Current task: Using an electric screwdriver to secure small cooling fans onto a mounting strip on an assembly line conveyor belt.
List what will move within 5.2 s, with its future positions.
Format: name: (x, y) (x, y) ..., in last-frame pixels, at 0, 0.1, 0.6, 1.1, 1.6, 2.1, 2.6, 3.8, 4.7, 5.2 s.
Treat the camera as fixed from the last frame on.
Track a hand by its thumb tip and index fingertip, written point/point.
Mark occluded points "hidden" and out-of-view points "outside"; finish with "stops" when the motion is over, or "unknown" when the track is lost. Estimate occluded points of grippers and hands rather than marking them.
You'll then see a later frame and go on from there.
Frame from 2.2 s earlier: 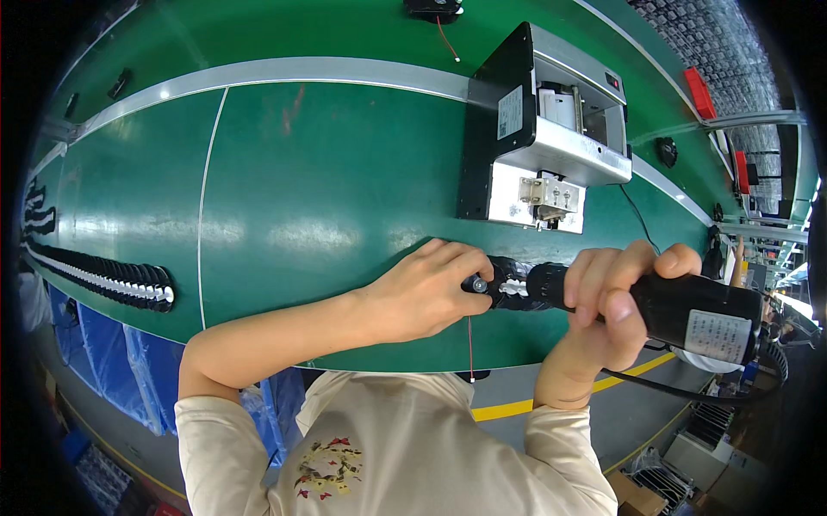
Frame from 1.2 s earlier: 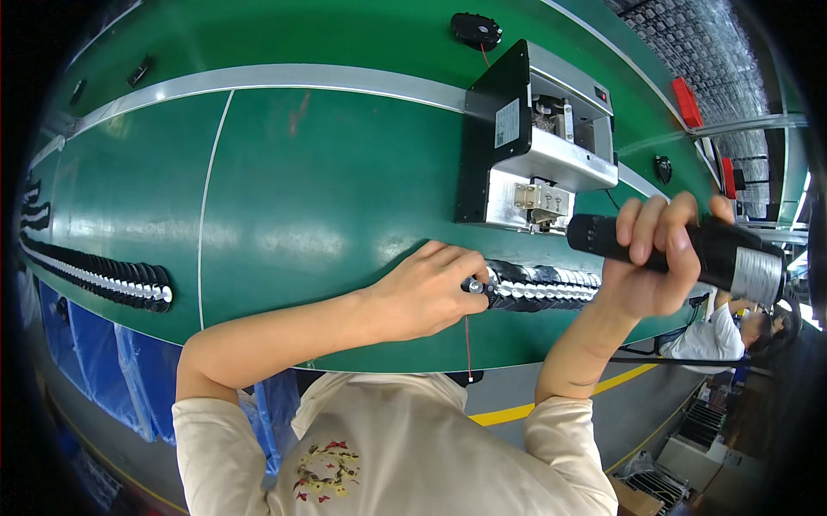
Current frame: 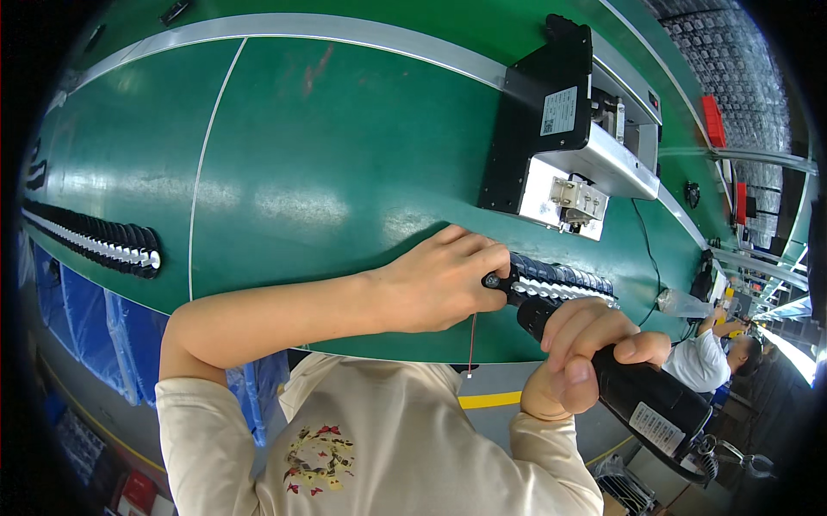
black electric screwdriver: (614, 377) (613, 374) (661, 354) (709, 274) (668, 251) (662, 259) (659, 267) (684, 306) (699, 224) (699, 257)
small black fan with red wire: (494, 276) (494, 277) (492, 276) (583, 284) (621, 40) stops
small black fan with red wire: (174, 10) (174, 10) (174, 10) (174, 10) (174, 10) (174, 10) outside (495, 275) (473, 266) (474, 266)
left hand: (476, 309)/(489, 304) (476, 310)/(490, 303) (466, 307)/(488, 299) (374, 214)/(419, 169) (368, 82)/(377, 70) (376, 56)/(342, 71) (241, 17)/outside (471, 304)/(495, 296) (455, 293)/(470, 290) (457, 294)/(472, 291)
right hand: (567, 364)/(625, 349) (565, 360)/(623, 347) (669, 396)/(715, 302) (702, 287)/(709, 213) (634, 255)/(673, 220) (642, 244)/(664, 219) (630, 248)/(655, 222) (665, 314)/(684, 241) (667, 202)/(697, 165) (679, 237)/(719, 197)

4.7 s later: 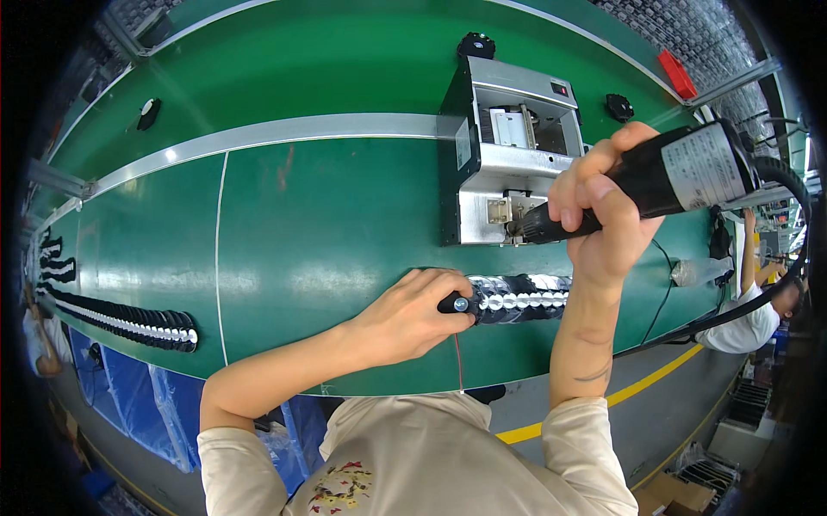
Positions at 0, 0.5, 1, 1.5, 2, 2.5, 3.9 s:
black electric screwdriver: (640, 184) (648, 217) (598, 292) (571, 316) (650, 226) (607, 308) (573, 271)
small black fan with red wire: (457, 301) (459, 301) (456, 300) (458, 301) (458, 302) (459, 303) (386, 295)
left hand: (454, 330)/(466, 324) (456, 330)/(468, 323) (451, 330)/(468, 323) (452, 331)/(467, 323) (453, 334)/(470, 323) (455, 333)/(471, 323) (383, 316)/(393, 288)
right hand: (594, 179)/(616, 127) (617, 208)/(650, 145) (560, 303)/(598, 231) (497, 316)/(540, 275) (632, 214)/(671, 142) (577, 317)/(632, 258) (518, 266)/(560, 218)

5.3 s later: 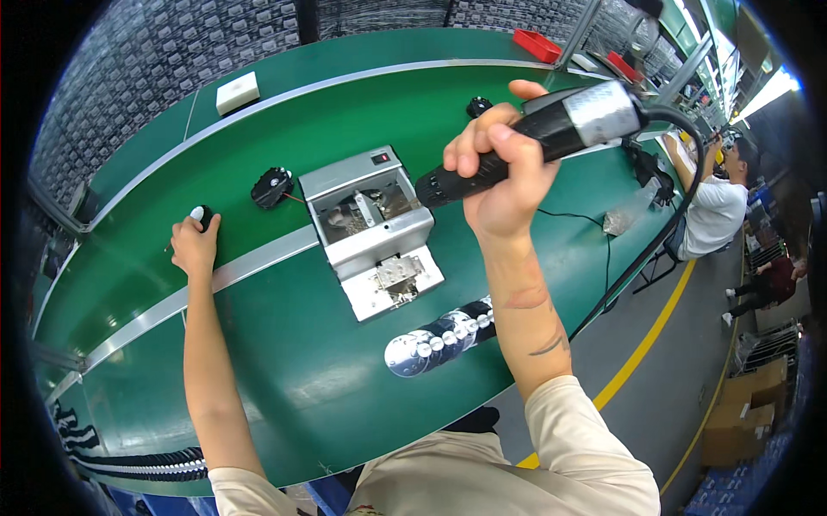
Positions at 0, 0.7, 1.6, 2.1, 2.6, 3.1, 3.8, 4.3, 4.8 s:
black electric screwdriver: (530, 142) (539, 268) (511, 279) (487, 277) (428, 227) (450, 318) (434, 332) (434, 229) (455, 345)
small black fan with red wire: (200, 218) (269, 367) (364, 362) (364, 362) (363, 366) (364, 368) (369, 369) (372, 367) (378, 365)
left hand: (214, 220)/(197, 234) (274, 324)/(271, 335) (401, 384)/(411, 369) (407, 381)/(415, 369) stops
right hand: (496, 127)/(503, 83) (526, 281)/(529, 203) (495, 301)/(496, 221) (479, 290)/(481, 199) (401, 238)/(389, 181) (423, 333)/(440, 270) (403, 351)/(414, 298) (408, 240)/(407, 178) (433, 362)/(450, 301)

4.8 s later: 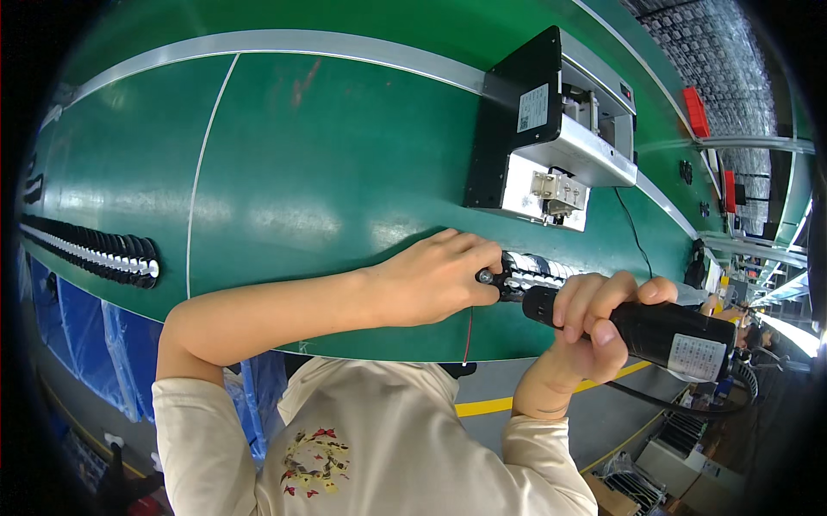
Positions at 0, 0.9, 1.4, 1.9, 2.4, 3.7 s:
black electric screwdriver: (636, 326) (623, 337) (677, 346) (708, 333) (705, 332) (693, 300)
small black fan with red wire: (486, 273) (497, 270) (425, 131) (572, 37) stops
row of overlapping metal fan covers: (543, 272) (543, 272) (543, 272) (543, 272) (544, 285) (499, 299)
left hand: (468, 303)/(487, 296) (466, 303)/(490, 294) (392, 141)/(422, 97) (367, 107)/(367, 86) (482, 303)/(518, 254) (442, 324)/(474, 275)
right hand: (604, 327)/(653, 284) (581, 339)/(629, 291) (684, 386)/(725, 301) (716, 326)/(737, 307) (713, 325)/(732, 311) (696, 294)/(720, 268)

